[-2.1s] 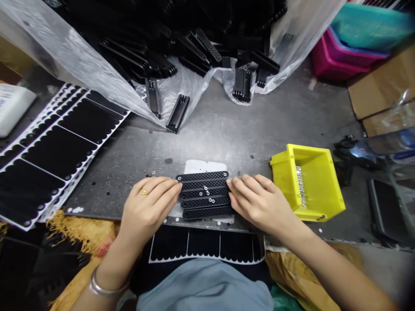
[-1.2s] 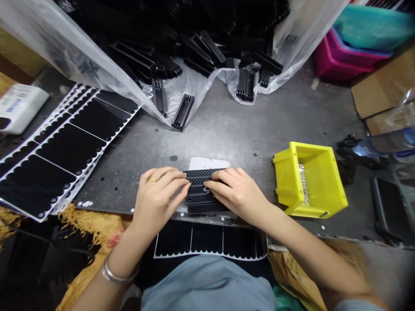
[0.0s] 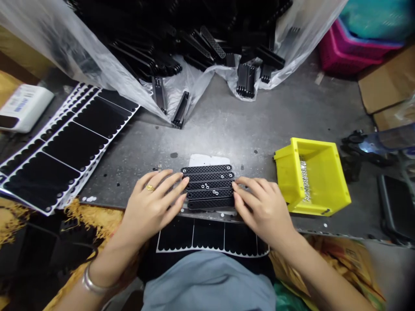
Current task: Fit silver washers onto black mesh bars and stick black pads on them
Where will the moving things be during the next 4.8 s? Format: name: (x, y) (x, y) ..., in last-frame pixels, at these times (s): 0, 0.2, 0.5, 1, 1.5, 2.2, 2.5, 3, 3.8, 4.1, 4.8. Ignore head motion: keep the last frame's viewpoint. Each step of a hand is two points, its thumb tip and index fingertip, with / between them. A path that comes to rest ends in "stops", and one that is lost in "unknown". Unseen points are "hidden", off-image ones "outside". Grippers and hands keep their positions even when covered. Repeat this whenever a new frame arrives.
left hand: (183, 194)/(190, 182) (178, 194)/(189, 182) (186, 197)/(190, 180) (179, 194)/(188, 181) (183, 179)/(187, 179) (190, 178)/(192, 159) (191, 180)/(193, 160) (191, 178)/(192, 160) (178, 194)/(190, 181) (179, 194)/(191, 182) (186, 199)/(192, 198)
right hand: (237, 194)/(231, 186) (245, 194)/(233, 187) (237, 197)/(229, 187) (241, 196)/(228, 186) (237, 187)/(230, 186) (185, 205)/(188, 192) (204, 193)/(201, 183) (220, 195)/(220, 194) (234, 213)/(226, 204) (231, 205)/(231, 199) (245, 212)/(238, 206)

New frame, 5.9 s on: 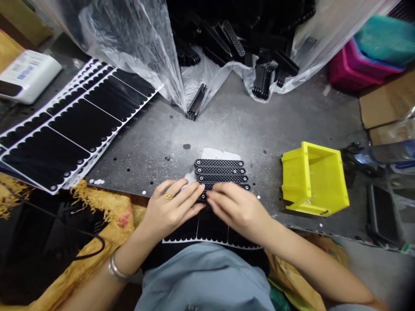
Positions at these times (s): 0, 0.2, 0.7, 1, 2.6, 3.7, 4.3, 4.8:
black mesh bar: (223, 194) (223, 194) (223, 194) (223, 194) hidden (229, 204) (223, 199) (221, 194)
sheet of black adhesive pads: (213, 228) (213, 228) (218, 233) (235, 262) (187, 209) (214, 234) stops
left hand: (202, 199)/(204, 187) (190, 208)/(194, 203) (225, 221)/(224, 207) (215, 263)/(217, 261) unknown
right hand: (215, 199)/(209, 192) (236, 179)/(225, 172) (338, 220)/(337, 209) (274, 266)/(264, 245) (247, 216)/(242, 209) (253, 213)/(251, 215) (250, 204)/(248, 199) (251, 207)/(249, 199)

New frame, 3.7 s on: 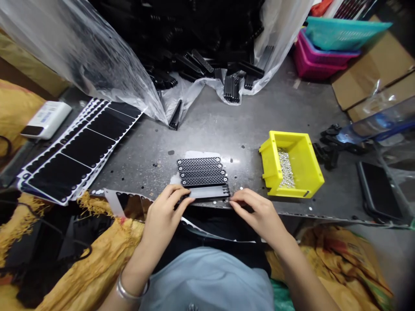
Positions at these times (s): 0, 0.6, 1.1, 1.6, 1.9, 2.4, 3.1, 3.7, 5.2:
black mesh bar: (211, 198) (205, 194) (205, 191) stops
sheet of black adhesive pads: (182, 218) (182, 218) (182, 218) (182, 218) (182, 218) (182, 218) (175, 214) (190, 213) (190, 209)
black adhesive pad: hidden hidden hidden hidden hidden hidden hidden (258, 210) (202, 187)
left hand: (191, 199)/(191, 194) (182, 208)/(184, 207) (187, 201)/(185, 206) (188, 190)/(181, 194) (188, 189)/(178, 182) (186, 190)/(183, 186) (209, 192)/(214, 178) (240, 205)/(250, 203) (182, 188)/(180, 194)
right hand: (233, 203)/(232, 205) (230, 196)/(226, 190) (233, 198)/(227, 190) (231, 198)/(226, 190) (233, 199)/(225, 189) (234, 200)/(225, 193) (249, 226)/(249, 226) (266, 209)/(261, 198) (227, 190)/(221, 186)

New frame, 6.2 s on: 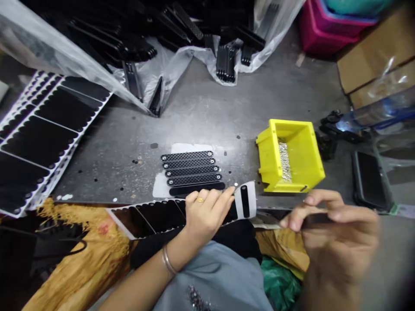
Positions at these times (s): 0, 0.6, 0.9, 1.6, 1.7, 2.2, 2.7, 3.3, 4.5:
sheet of black adhesive pads: (178, 214) (175, 215) (175, 215) (170, 218) (173, 216) (173, 216) (188, 218) stops
black adhesive pad: (315, 220) (177, 187) (190, 184) stops
black adhesive pad: hidden hidden hidden hidden (239, 213) (270, 207) (171, 177) (187, 174) (188, 173)
left hand: (227, 199)/(232, 192) (163, 185)/(168, 187) (166, 183)/(166, 191) (224, 210)/(231, 201) (230, 210)/(235, 211) (209, 197)/(210, 188) (161, 176)/(166, 180) (163, 174)/(162, 182) (161, 176)/(164, 175)
right hand: (295, 226)/(303, 214) (180, 190)/(173, 187) (201, 185)/(195, 179) (250, 213)/(238, 204) (248, 215)/(240, 203) (256, 205)/(258, 191) (172, 182)/(171, 179) (208, 171)/(202, 170) (181, 174)/(171, 168)

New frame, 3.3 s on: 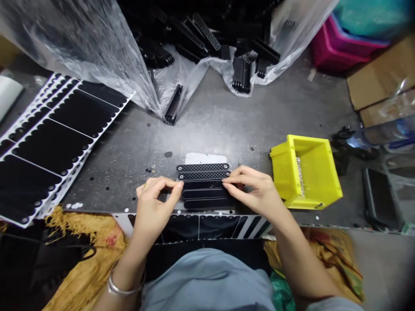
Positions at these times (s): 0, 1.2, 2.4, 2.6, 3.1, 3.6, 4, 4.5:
sheet of black adhesive pads: (198, 227) (198, 227) (198, 227) (198, 227) (198, 227) (217, 227) (222, 227) (210, 231)
black adhesive pad: hidden (191, 180) (202, 177) stops
black adhesive pad: hidden hidden hidden hidden hidden (249, 228) (265, 261) (205, 168)
left hand: (179, 184)/(177, 192) (178, 186)/(181, 185) (177, 176)/(177, 182) (178, 176)/(177, 182) (176, 177)/(175, 179) (239, 222)/(241, 226) (235, 211)/(237, 211) (175, 162)/(181, 161)
right hand: (227, 184)/(221, 183) (202, 187)/(192, 180) (229, 173)/(225, 174) (227, 170)/(224, 173) (242, 175)/(237, 172) (259, 226)/(255, 216) (290, 259)/(284, 256) (219, 178)/(208, 165)

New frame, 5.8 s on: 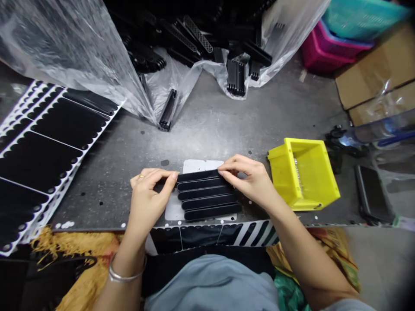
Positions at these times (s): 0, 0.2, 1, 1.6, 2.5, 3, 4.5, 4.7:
set of black mesh bars: (206, 189) (206, 189) (206, 189) (202, 196) (192, 197) (205, 192) (206, 188) (206, 188)
sheet of black adhesive pads: (211, 236) (211, 236) (211, 236) (211, 236) (211, 236) (211, 236) (208, 254) (204, 249)
black adhesive pad: (199, 175) (199, 176) (198, 177) (191, 181) hidden hidden hidden hidden
left hand: (176, 175)/(177, 180) (175, 175)/(176, 180) (169, 184)/(178, 177) (177, 191)/(176, 172) (192, 232)/(153, 175) (211, 214)/(171, 170) (260, 223)/(264, 221) (251, 220)/(257, 210)
right hand: (223, 171)/(218, 173) (222, 173)/(216, 175) (212, 174)/(205, 160) (188, 166)/(191, 160) (202, 227)/(187, 177) (241, 195)/(241, 165) (287, 228)/(280, 218) (330, 226)/(333, 218)

